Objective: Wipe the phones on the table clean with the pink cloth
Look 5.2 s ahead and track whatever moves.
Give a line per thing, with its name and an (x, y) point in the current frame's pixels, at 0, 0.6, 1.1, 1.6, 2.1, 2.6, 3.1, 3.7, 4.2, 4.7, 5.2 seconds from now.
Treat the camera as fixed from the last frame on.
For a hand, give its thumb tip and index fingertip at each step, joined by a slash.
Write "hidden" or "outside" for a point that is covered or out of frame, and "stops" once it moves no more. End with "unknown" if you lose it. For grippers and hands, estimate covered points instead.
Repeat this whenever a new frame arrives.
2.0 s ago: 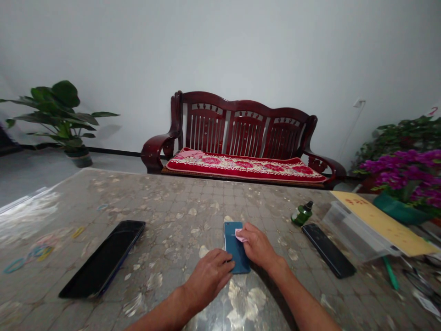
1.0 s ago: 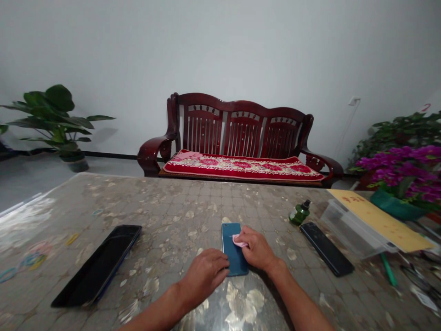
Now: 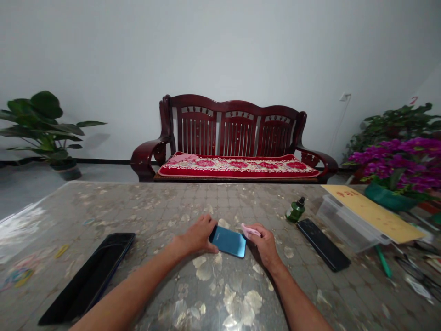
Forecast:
pink cloth: (251, 231) (240, 239) (241, 236) (235, 238) (227, 244) (227, 240) (220, 239) stops
left hand: (213, 253)/(218, 230) (204, 259)/(210, 237) (207, 258)/(209, 235) stops
right hand: (248, 233)/(244, 229) (243, 242)/(235, 242) (244, 240)/(237, 240) (238, 241)/(231, 241) (229, 246)/(225, 249) (230, 242)/(226, 244) (222, 240)/(220, 242) (220, 240)/(217, 241) stops

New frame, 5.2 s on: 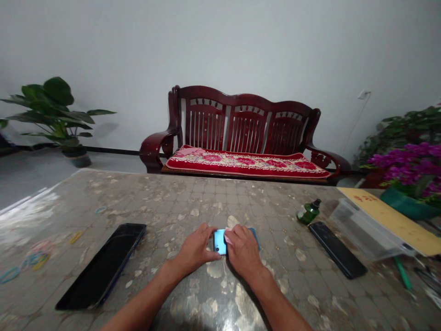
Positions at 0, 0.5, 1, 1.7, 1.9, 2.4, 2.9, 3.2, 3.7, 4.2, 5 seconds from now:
pink cloth: (228, 236) (238, 235) (238, 236) (248, 232) (252, 230) (255, 234) (250, 244) (246, 242) (241, 241) (238, 238) (229, 250)
right hand: (231, 238)/(226, 237) (241, 237)/(236, 236) (242, 239)/(236, 239) (250, 234)/(244, 232) (255, 232)/(248, 229) (259, 237)/(250, 238) (252, 248)/(246, 249) (248, 245)/(241, 244) (243, 244)/(238, 242) (240, 239)/(233, 239) (233, 255)/(225, 252)

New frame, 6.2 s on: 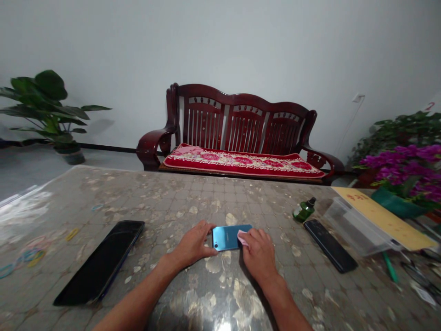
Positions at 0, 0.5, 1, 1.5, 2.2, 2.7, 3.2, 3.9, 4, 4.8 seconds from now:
pink cloth: (243, 237) (238, 235) (235, 235) (232, 235) (242, 231) (251, 232) (246, 233) (226, 237) (227, 236) (223, 242)
right hand: (245, 241)/(238, 237) (241, 238)/(233, 235) (237, 237)/(230, 235) (236, 237)/(228, 235) (245, 235)/(237, 230) (257, 235)/(248, 229) (249, 239)/(242, 233) (230, 240)/(222, 239) (231, 237)/(222, 237) (226, 244)/(219, 245)

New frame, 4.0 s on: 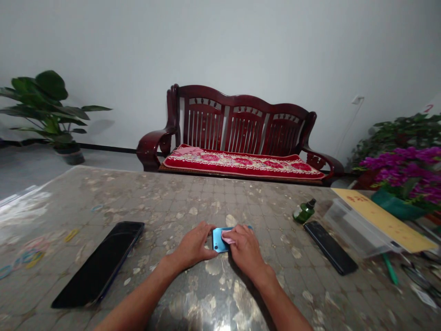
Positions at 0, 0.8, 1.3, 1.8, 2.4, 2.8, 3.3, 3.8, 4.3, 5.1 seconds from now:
pink cloth: (227, 237) (224, 243) (239, 237) (244, 233) (249, 237) (250, 238) (252, 233) (253, 230) (262, 227) (251, 229)
left hand: (215, 252)/(217, 234) (214, 252)/(216, 234) (214, 253)/(216, 234) (214, 252)/(217, 233) (214, 252)/(216, 233) (214, 251)/(216, 232) (214, 252)/(216, 234) (214, 260)/(214, 234) (216, 257)/(216, 232) (207, 229)/(219, 225)
right hand: (231, 239)/(222, 238) (226, 245)/(220, 247) (242, 241)/(235, 238) (246, 236)/(239, 232) (253, 239)/(247, 238) (253, 241)/(247, 242) (255, 237)/(248, 232) (253, 230)/(247, 224) (261, 227)/(258, 222) (253, 233)/(249, 228)

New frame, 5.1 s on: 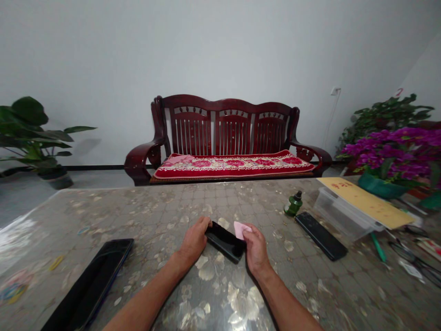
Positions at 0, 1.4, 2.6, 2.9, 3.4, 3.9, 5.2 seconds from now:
blue-backed smartphone: (225, 242) (225, 241) (222, 239) (222, 240) (218, 244) stops
pink cloth: (241, 230) (237, 234) (227, 255) (234, 245) (227, 252) (228, 249) (224, 241)
left hand: (199, 236)/(211, 230) (203, 232)/(213, 227) (208, 242)/(212, 230) (207, 242)/(212, 230) (209, 257)/(211, 236) (212, 266)/(219, 261) (214, 267)/(220, 266)
right hand: (243, 233)/(240, 229) (236, 235)/(233, 230) (234, 259)/(224, 261) (239, 249)/(230, 249) (232, 258)/(224, 256) (232, 252)/(224, 253) (227, 242)/(222, 247)

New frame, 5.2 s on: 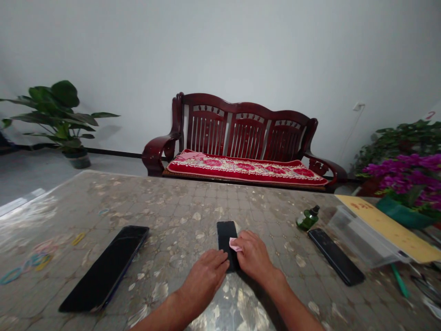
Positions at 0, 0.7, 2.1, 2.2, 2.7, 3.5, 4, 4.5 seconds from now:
pink cloth: (235, 245) (231, 235) (222, 222) (222, 223) (220, 230) (224, 240) (224, 242) (226, 246)
right hand: (239, 246)/(233, 250) (234, 236)/(228, 238) (225, 223)/(220, 227) (225, 225)/(221, 229) (225, 232)/(218, 234) (229, 241)/(222, 244) (229, 243)/(221, 246) (231, 248)/(223, 252)

